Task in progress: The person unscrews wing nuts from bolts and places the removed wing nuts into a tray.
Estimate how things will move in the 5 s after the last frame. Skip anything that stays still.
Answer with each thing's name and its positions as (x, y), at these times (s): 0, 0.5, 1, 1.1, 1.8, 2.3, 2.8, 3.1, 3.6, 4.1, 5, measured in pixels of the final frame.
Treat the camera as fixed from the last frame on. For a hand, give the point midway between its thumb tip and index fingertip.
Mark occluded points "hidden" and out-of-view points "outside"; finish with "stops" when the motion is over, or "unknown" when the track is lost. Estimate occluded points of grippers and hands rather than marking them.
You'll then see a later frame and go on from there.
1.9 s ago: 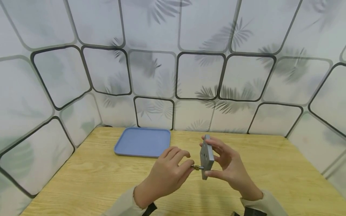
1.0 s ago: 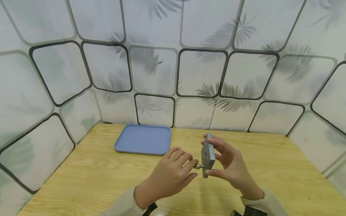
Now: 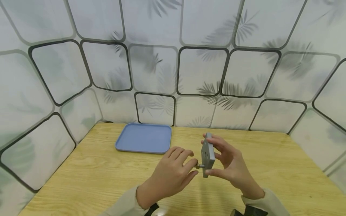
left hand: (196, 168) (195, 164) (195, 164) (194, 163) (196, 167) (193, 161) (196, 166) (195, 166) (193, 161) (195, 167) (195, 168)

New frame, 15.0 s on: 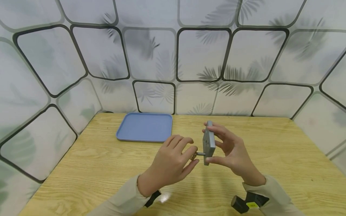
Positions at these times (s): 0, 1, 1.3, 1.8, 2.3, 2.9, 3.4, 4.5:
left hand: (196, 155) (196, 157) (193, 149) (194, 155) (193, 150) (194, 155) (193, 148) (194, 152)

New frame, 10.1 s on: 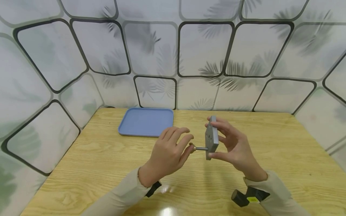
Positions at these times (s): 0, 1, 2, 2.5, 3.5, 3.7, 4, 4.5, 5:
left hand: (193, 141) (193, 140) (194, 144) (195, 147) stops

